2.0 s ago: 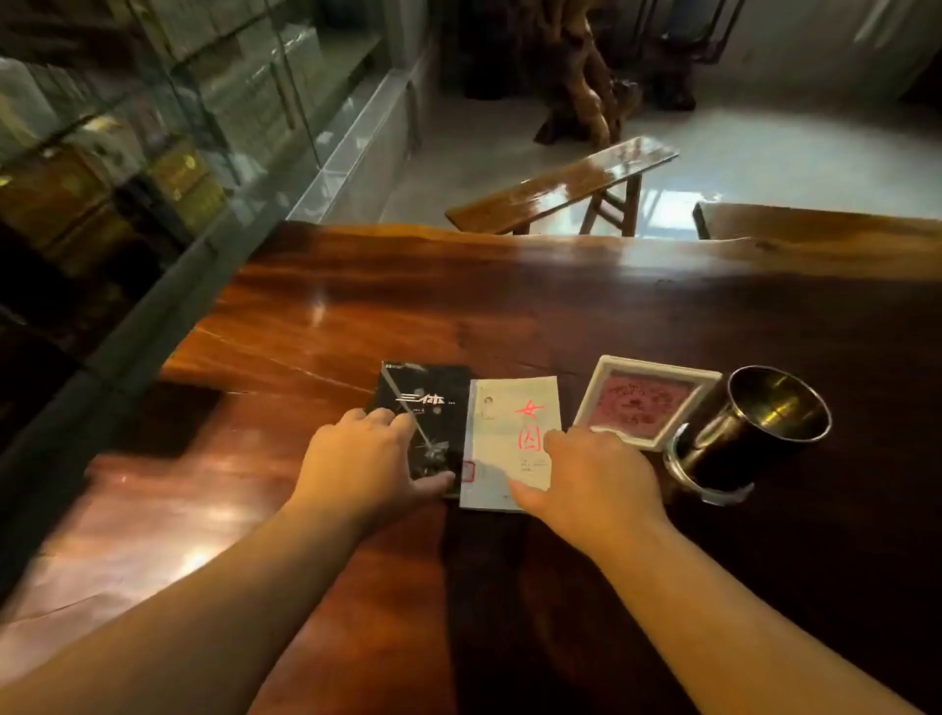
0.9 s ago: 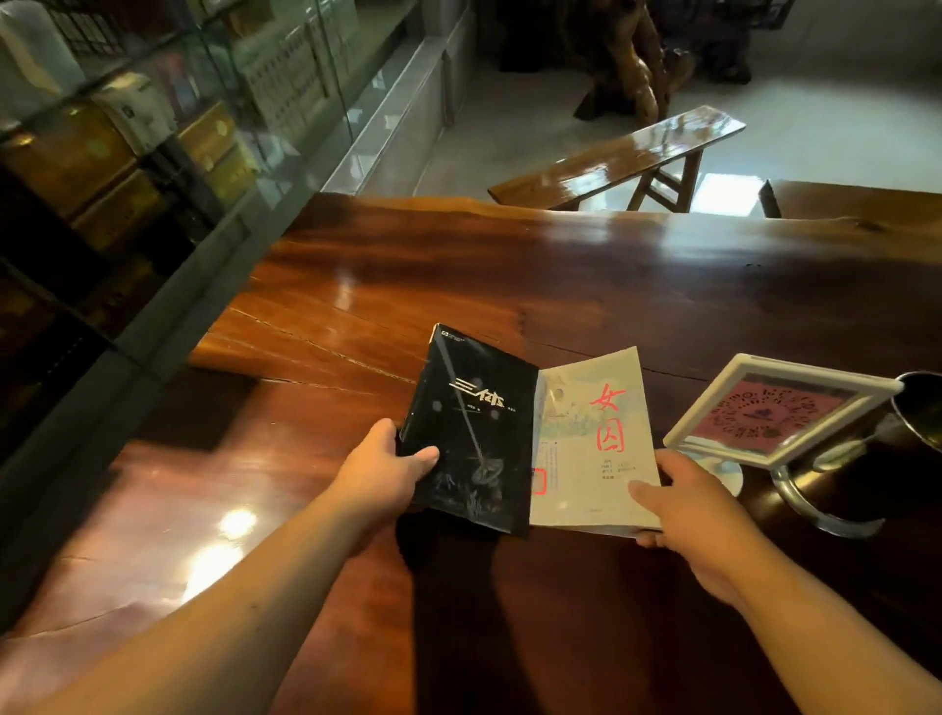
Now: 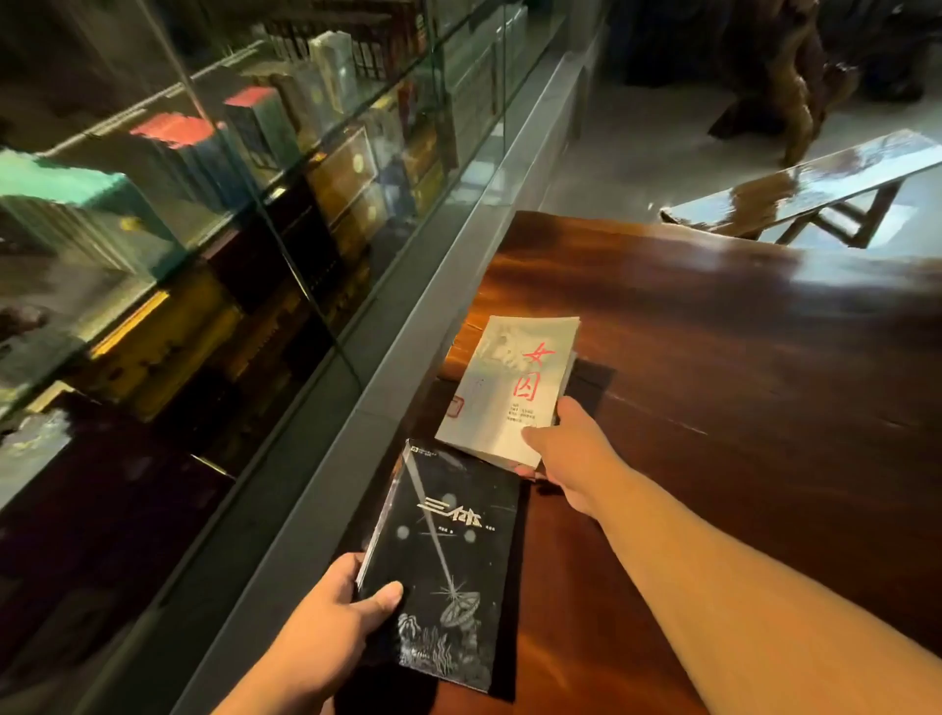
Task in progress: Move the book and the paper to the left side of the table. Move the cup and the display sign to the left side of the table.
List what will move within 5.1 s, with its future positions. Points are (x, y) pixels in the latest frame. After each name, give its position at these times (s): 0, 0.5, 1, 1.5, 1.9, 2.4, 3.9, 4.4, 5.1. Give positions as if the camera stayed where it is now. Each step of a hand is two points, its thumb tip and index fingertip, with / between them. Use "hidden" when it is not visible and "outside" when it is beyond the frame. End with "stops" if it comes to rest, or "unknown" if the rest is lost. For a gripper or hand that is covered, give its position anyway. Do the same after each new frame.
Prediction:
black book: (442, 560) (438, 555) (434, 556) (473, 543) stops
cream book with red title: (509, 388) (484, 399) (484, 399) (501, 416) stops
white-framed pink display sign: outside outside outside outside outside outside (613, 363) (591, 373) hidden
tall metal cup: outside outside outside outside outside outside (753, 389) (710, 400) (700, 392)
left hand: (399, 597)/(399, 575) (399, 574)/(369, 587) (402, 577)/(347, 603) (412, 577)/(351, 574) (818, 512)/(753, 388) outside (637, 332)/(645, 326) (617, 361)/(623, 328) outside
right hand: (525, 432)/(532, 405) (507, 435)/(524, 432) (505, 438)/(528, 441) (521, 441)/(542, 435) (856, 538)/(884, 419) outside (796, 401)/(816, 411) (756, 410)/(766, 416) outside

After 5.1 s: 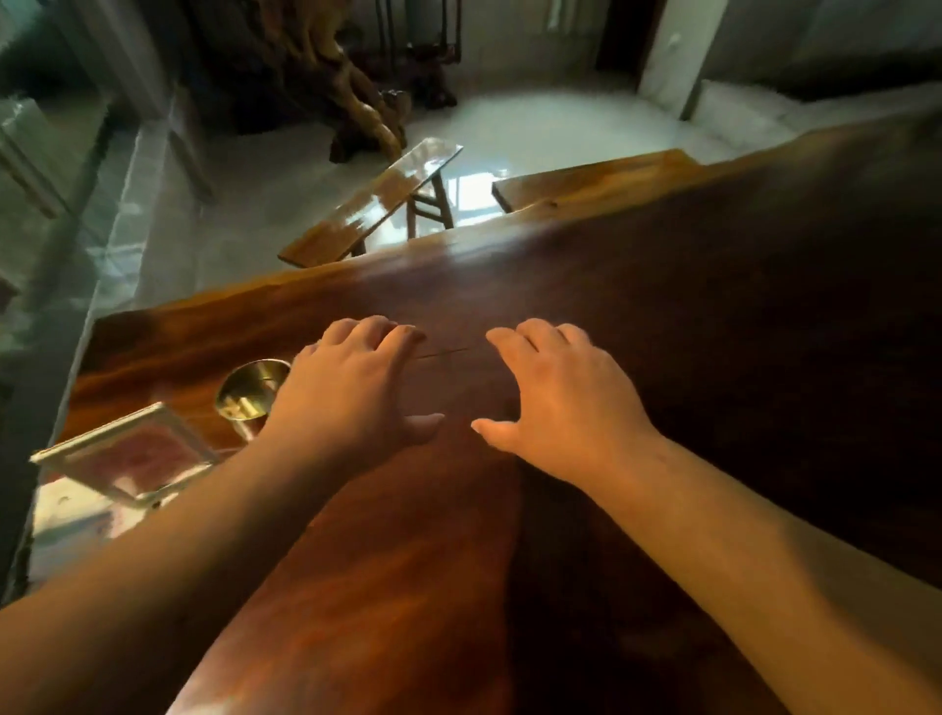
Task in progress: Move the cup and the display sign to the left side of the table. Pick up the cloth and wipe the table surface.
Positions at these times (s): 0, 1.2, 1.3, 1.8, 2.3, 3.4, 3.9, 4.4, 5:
left hand: (456, 420)/(423, 329) outside outside outside outside outside outside outside outside
right hand: (470, 423)/(494, 330) outside outside outside outside outside outside outside outside

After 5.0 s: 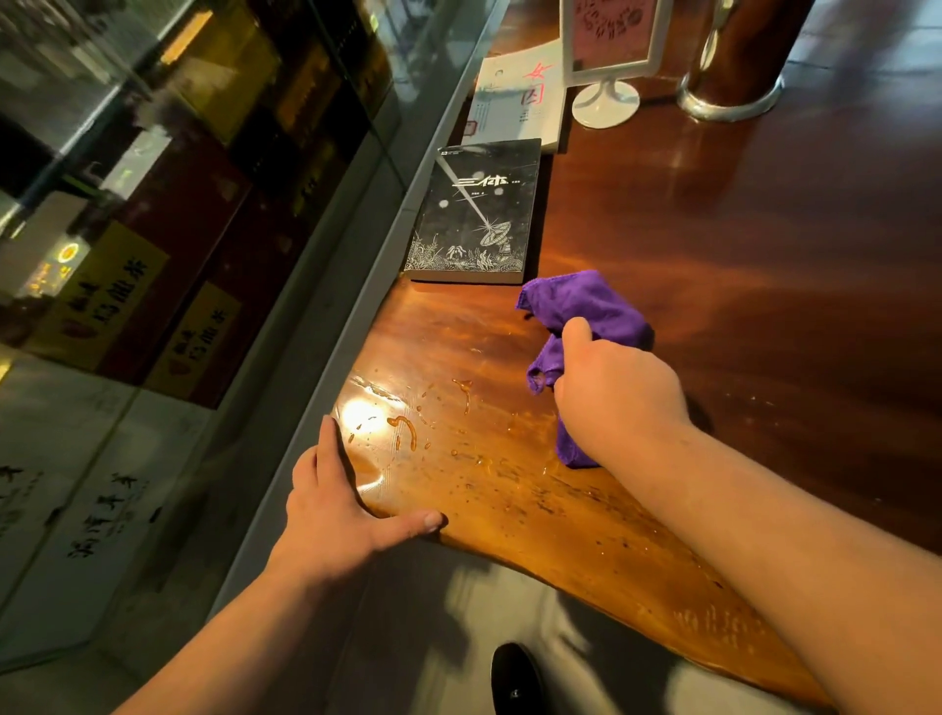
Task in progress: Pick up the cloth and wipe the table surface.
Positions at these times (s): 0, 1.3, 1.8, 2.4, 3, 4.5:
purple cloth: (580, 339) (364, 417) (467, 407) (475, 434) (373, 429) outside
left hand: (439, 517)/(324, 407) (431, 536)/(347, 432) (438, 531)/(325, 410) (438, 531)/(325, 411) (429, 529)/(343, 432) outside
right hand: (590, 371)/(580, 328) (385, 471)/(375, 433) (503, 398)/(488, 391) (519, 437)/(503, 425) (406, 483)/(386, 435) outside

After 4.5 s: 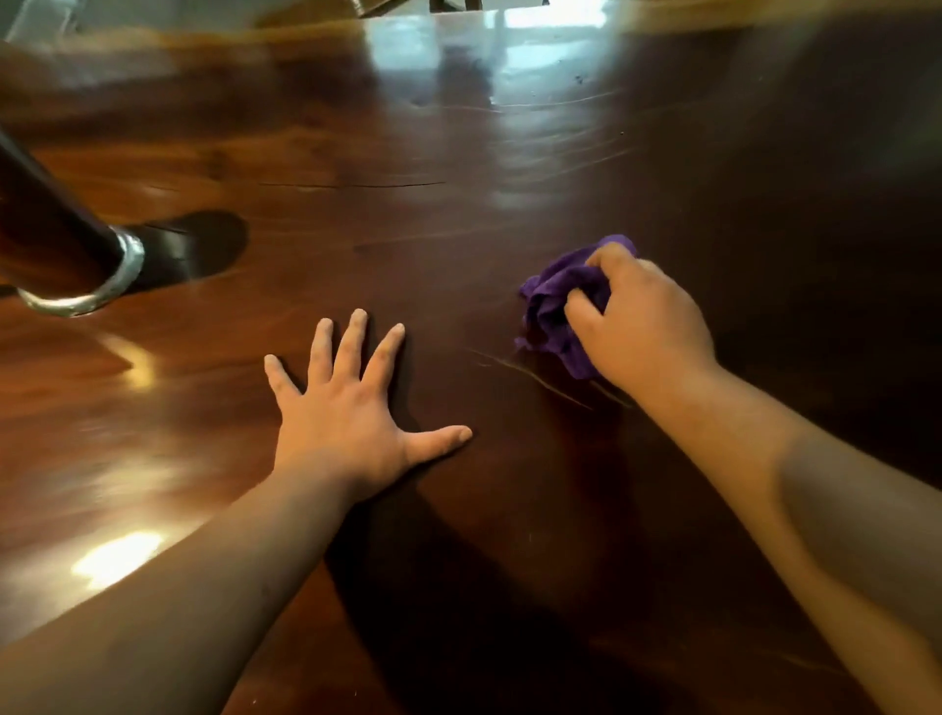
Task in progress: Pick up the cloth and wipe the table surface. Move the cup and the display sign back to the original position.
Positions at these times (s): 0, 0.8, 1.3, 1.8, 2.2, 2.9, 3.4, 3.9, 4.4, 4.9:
tall metal cup: (52, 236) (52, 236) (52, 236) (52, 236) (52, 236) (52, 236) (52, 236) (52, 236) (52, 236) (20, 213)
purple cloth: (568, 302) (562, 317) (448, 324) (549, 281) (552, 332) (470, 317) (307, 425) (147, 553) (181, 537) (181, 537)
left hand: (467, 424)/(396, 316) (466, 419)/(396, 320) (463, 418)/(394, 314) (466, 417)/(395, 314) (466, 417)/(395, 313) (464, 418)/(396, 317) (237, 589)/(179, 454) outside/(28, 572) outside outside
right hand: (576, 287)/(588, 275) (562, 329)/(576, 314) (437, 336)/(447, 316) (538, 287)/(556, 278) (544, 347)/(565, 333) (458, 325)/(468, 302) (285, 467)/(284, 440) (83, 638)/(110, 583) outside outside

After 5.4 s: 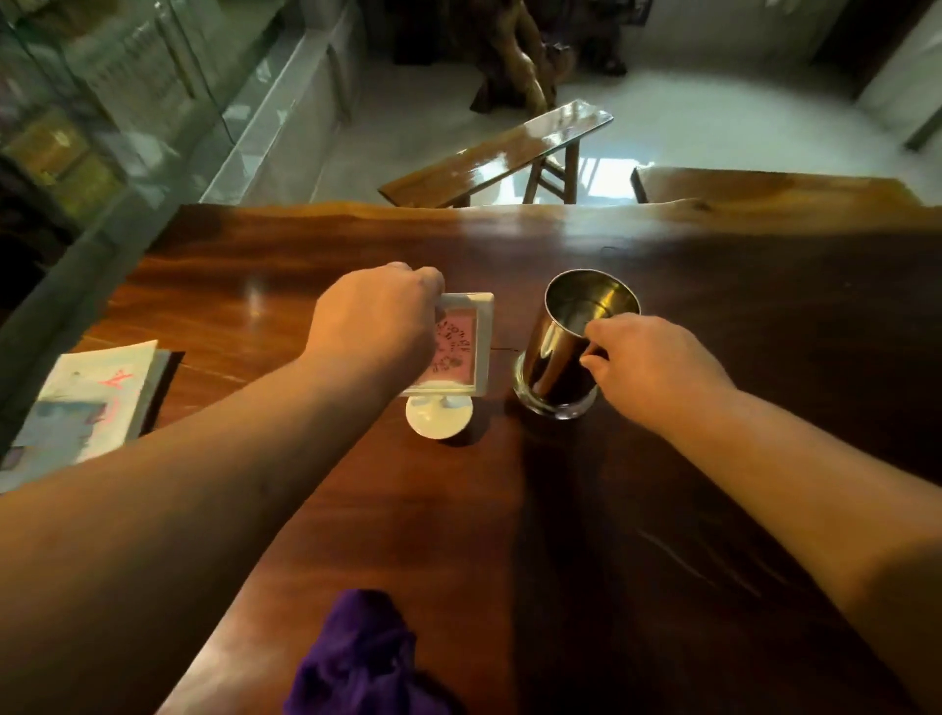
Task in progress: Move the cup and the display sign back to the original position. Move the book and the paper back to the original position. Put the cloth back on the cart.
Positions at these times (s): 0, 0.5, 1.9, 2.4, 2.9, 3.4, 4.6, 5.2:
black book: outside outside outside outside outside (129, 452) (326, 443) (318, 447)
cream book with red title: (81, 410) (81, 410) (81, 410) (68, 419) (93, 407) (355, 417) (444, 441) (451, 457)
white-framed pink display sign: (446, 348) (564, 381) stops
tall metal cup: (568, 342) (655, 390) hidden hidden hidden (665, 398) stops
left hand: (446, 315)/(437, 289) (555, 353)/(546, 332) outside outside outside (110, 452)/(93, 444) (310, 446)/(264, 409) (315, 581)/(308, 554)
right hand: (582, 354)/(591, 361) (687, 402)/(695, 411) (31, 441)/(63, 435) (67, 458)/(132, 438) (121, 428)/(134, 416) (379, 448)/(372, 439) (468, 470)/(493, 480) (333, 637)/(372, 620)

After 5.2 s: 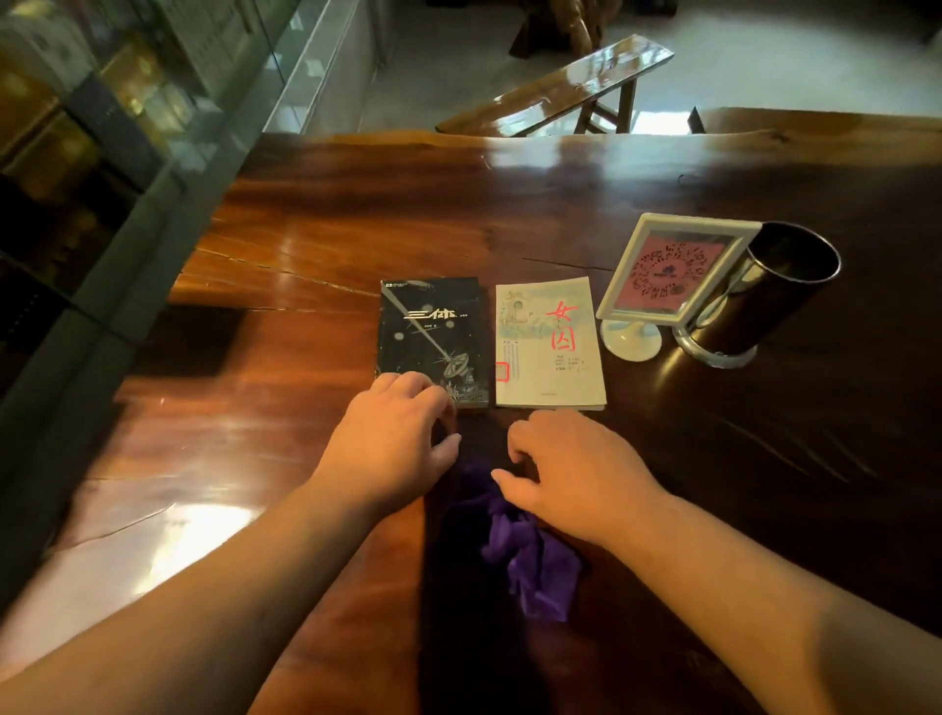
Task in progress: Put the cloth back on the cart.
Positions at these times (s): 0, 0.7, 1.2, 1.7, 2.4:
purple cloth: (515, 543) (551, 557) outside outside outside
left hand: (461, 437)/(450, 418) (590, 542)/(591, 514) unknown
right hand: (490, 474)/(518, 466) (666, 594)/(689, 601) outside unknown

